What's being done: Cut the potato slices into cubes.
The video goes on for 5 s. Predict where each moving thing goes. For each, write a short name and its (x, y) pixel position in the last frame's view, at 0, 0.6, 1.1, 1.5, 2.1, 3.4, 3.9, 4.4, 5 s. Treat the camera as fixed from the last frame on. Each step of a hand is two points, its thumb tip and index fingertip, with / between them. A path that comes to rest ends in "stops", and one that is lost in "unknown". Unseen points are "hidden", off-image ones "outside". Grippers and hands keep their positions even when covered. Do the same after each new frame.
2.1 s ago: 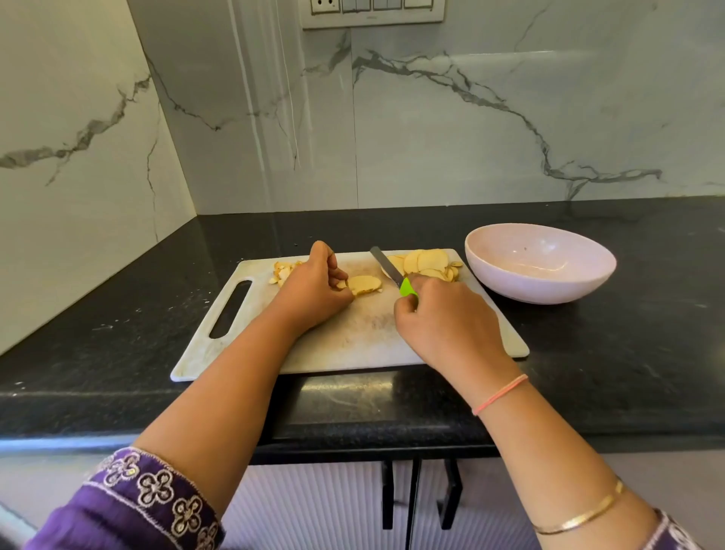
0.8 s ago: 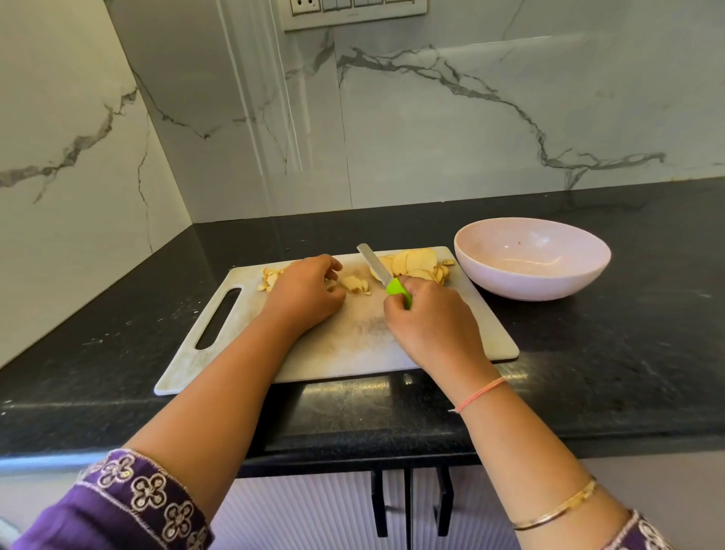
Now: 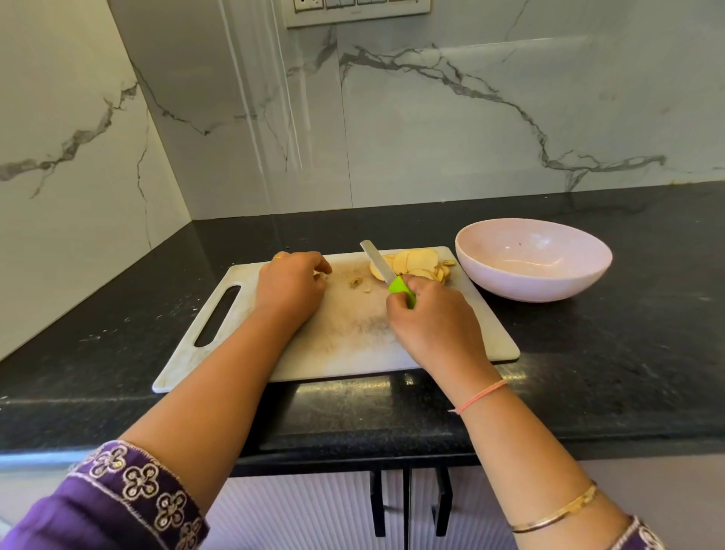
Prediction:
green-handled knife: (390, 277) (390, 278) (397, 273) (402, 270) (406, 270) (392, 277) (379, 291) (370, 286) (387, 304)
potato slice: (379, 270) (379, 270) (379, 270) (380, 269) (374, 260) (354, 293) stops
left hand: (316, 269)/(328, 266) (325, 269)/(329, 274) (316, 258)/(317, 255) (388, 277)/(379, 243) (393, 273)/(370, 238) (363, 300)/(346, 250) (367, 297)/(342, 240) (367, 295)/(340, 246) (366, 295)/(341, 253)
right hand: (398, 284)/(393, 281) (397, 286)/(391, 290) (405, 285)/(401, 306) (408, 282)/(400, 302) (411, 282)/(405, 304) (398, 286)/(396, 308) (383, 294)/(393, 307) (372, 287)/(381, 292) (388, 306)/(411, 330)

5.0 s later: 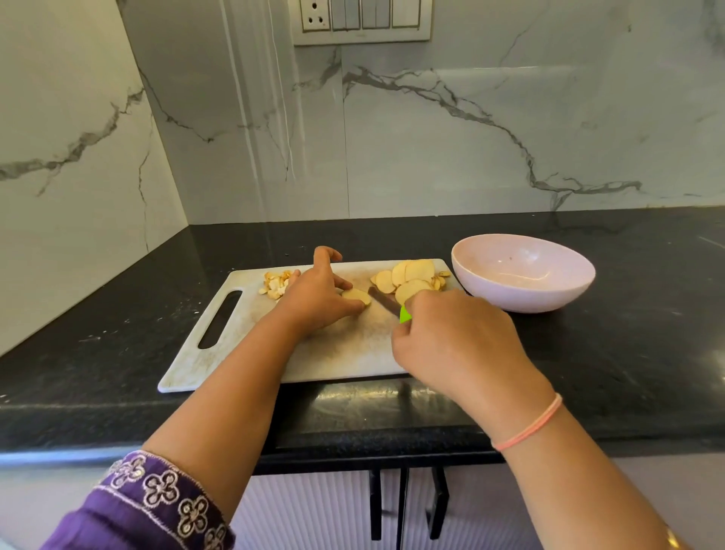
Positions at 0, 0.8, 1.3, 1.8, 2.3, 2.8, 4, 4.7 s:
green-handled knife: (395, 307) (380, 316) (373, 295) (363, 303) (397, 316) (389, 312) (378, 292) (366, 286)
left hand: (367, 300)/(343, 260) (360, 301)/(337, 266) (357, 307)/(335, 259) (353, 297)/(328, 258) (350, 299)/(340, 260) (364, 297)/(339, 258) (354, 293)/(355, 288) (351, 291)/(352, 300)
right hand: (396, 310)/(419, 332) (380, 317)/(400, 330) (377, 296)/(384, 309) (361, 306)/(371, 315) (400, 316)/(418, 342) (388, 315)/(398, 333) (380, 297)/(388, 314) (371, 288)/(374, 293)

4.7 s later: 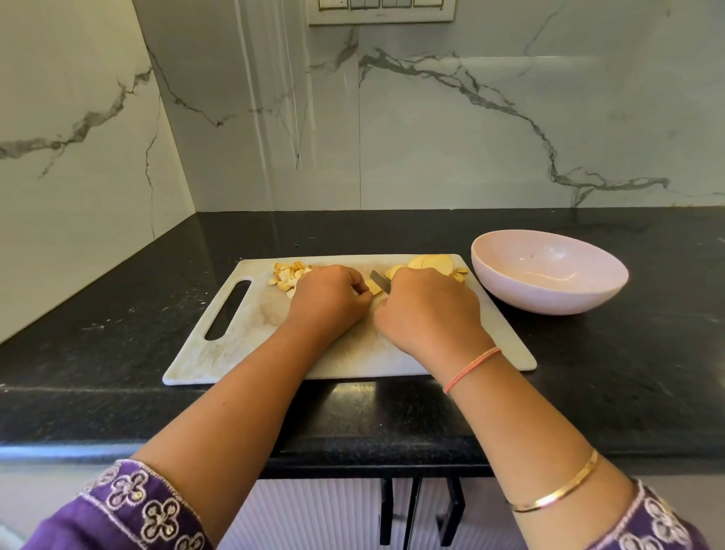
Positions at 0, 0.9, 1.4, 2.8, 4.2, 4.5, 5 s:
green-handled knife: (383, 284) (383, 288) (397, 321) (368, 293) (411, 282) (417, 280) (424, 275)
potato slice: (373, 287) (373, 290) (375, 293) (375, 286) (373, 292) (378, 288) (352, 281)
left hand: (365, 288)/(365, 297) (364, 291)/(364, 299) (362, 289)/(364, 289) (360, 287)/(345, 254) (330, 277)/(333, 260) (379, 281)/(378, 271) (332, 273)/(343, 270)
right hand: (388, 286)/(391, 292) (387, 301)/(389, 306) (399, 328)/(417, 350) (373, 304)/(376, 314) (422, 292)/(412, 306) (430, 290)/(419, 306) (434, 284)/(420, 296)

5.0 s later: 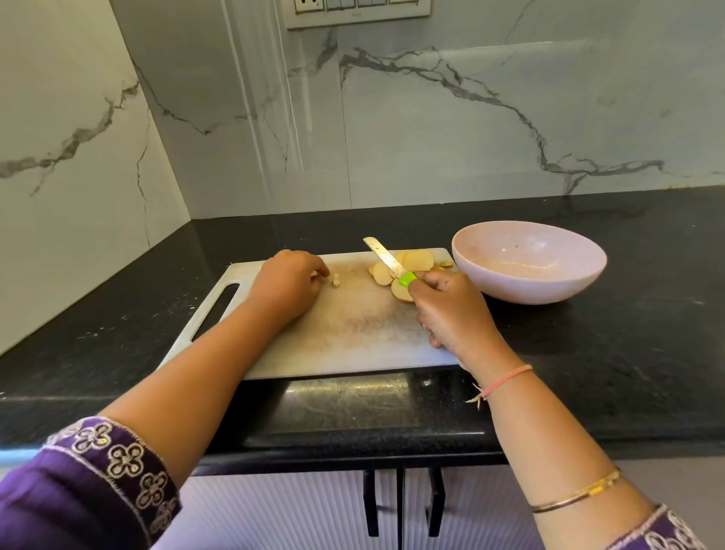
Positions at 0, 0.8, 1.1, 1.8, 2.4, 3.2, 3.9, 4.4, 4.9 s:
green-handled knife: (398, 270) (403, 268) (405, 267) (404, 267) (391, 278) (372, 282) (376, 310) (368, 289) (365, 302)
potato slice: (332, 279) (320, 269) hidden hidden hidden hidden hidden hidden hidden
potato slice: (382, 274) (382, 274) (382, 274) (376, 270) (362, 289) (360, 286) (356, 290) (358, 287) (351, 284)
left hand: (315, 272)/(326, 268) (317, 265)/(323, 258) (378, 275)/(370, 254) (375, 256)/(376, 249) (361, 286)/(356, 259) (361, 290)/(356, 262) (357, 291)/(352, 264) (360, 291)/(347, 250) (357, 287)/(341, 246)
right hand: (408, 278)/(394, 291) (415, 277)/(404, 291) (420, 277)/(409, 290) (417, 276)/(405, 287) (400, 287)/(405, 311) (377, 285)/(381, 292) (379, 315)/(395, 334) (374, 296)/(379, 306) (367, 311)/(381, 330)

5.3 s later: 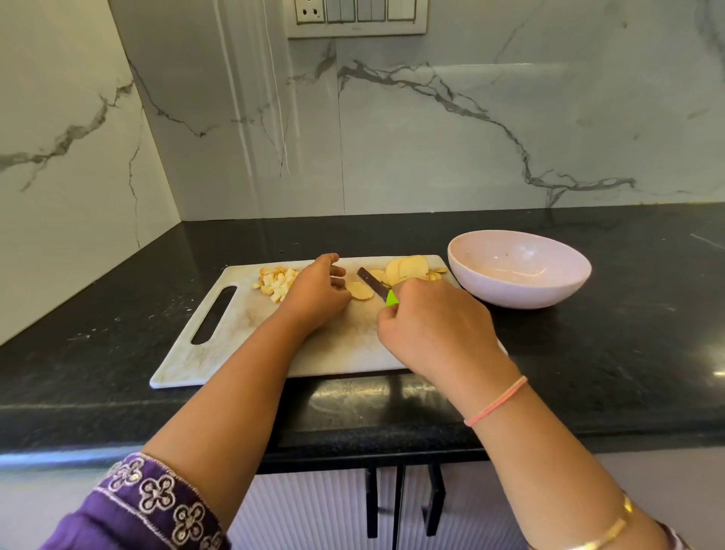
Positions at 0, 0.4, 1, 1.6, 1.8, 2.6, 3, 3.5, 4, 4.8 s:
green-handled knife: (383, 291) (367, 290) (390, 283) (389, 294) (389, 296) (380, 284) (371, 294) (374, 286) (368, 297) (360, 291)
left hand: (347, 289)/(336, 251) (348, 286)/(337, 245) (365, 287)/(349, 242) (370, 282)/(346, 250) (358, 285)/(348, 254) (354, 286)/(356, 283) (355, 286)/(354, 295) (354, 291)/(343, 257) (354, 286)/(339, 255) (341, 280)/(334, 257)
right hand: (389, 294)/(401, 315) (372, 291)/(378, 305) (394, 284)/(395, 297) (390, 297)/(396, 309) (390, 299)/(397, 315) (384, 289)/(394, 308) (377, 299)/(391, 313) (380, 291)/(387, 299) (373, 300)/(389, 315) (363, 297)/(367, 304)

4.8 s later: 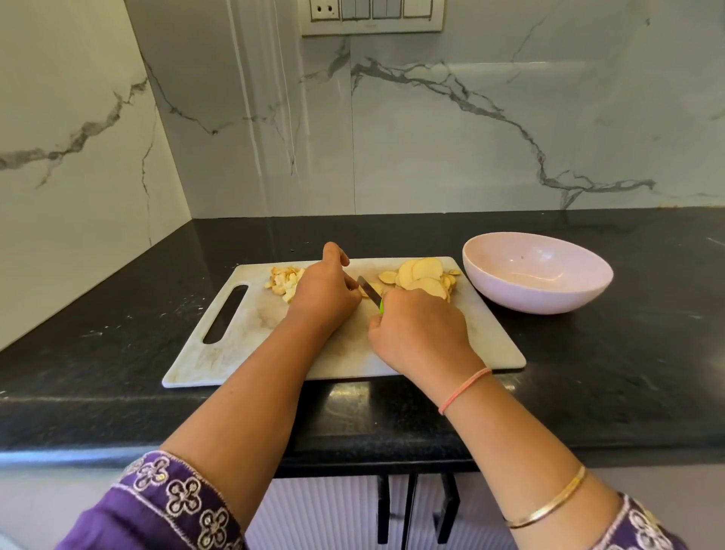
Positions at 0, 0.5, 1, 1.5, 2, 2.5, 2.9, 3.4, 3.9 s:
green-handled knife: (375, 297) (388, 319) (389, 306) (409, 296) (421, 288) (427, 282) (430, 282) (429, 282) (413, 308)
small potato slice: (389, 277) (389, 277) (389, 277) (389, 277) (389, 277) (389, 277) (396, 277) (384, 289) (383, 295)
left hand: (354, 285)/(347, 262) (352, 287)/(346, 268) (341, 284)/(346, 257) (346, 276)/(349, 281) (344, 278)/(343, 293) (353, 260)/(347, 254) (386, 274)/(389, 258) (373, 289)/(382, 267) (378, 294)/(371, 275)
right hand: (379, 303)/(382, 310) (390, 322)/(409, 340) (391, 310)/(396, 319) (416, 302)/(422, 323) (433, 296)/(429, 313) (439, 294)/(429, 300) (441, 292)/(430, 300) (437, 292)/(431, 309) (412, 309)/(423, 330)

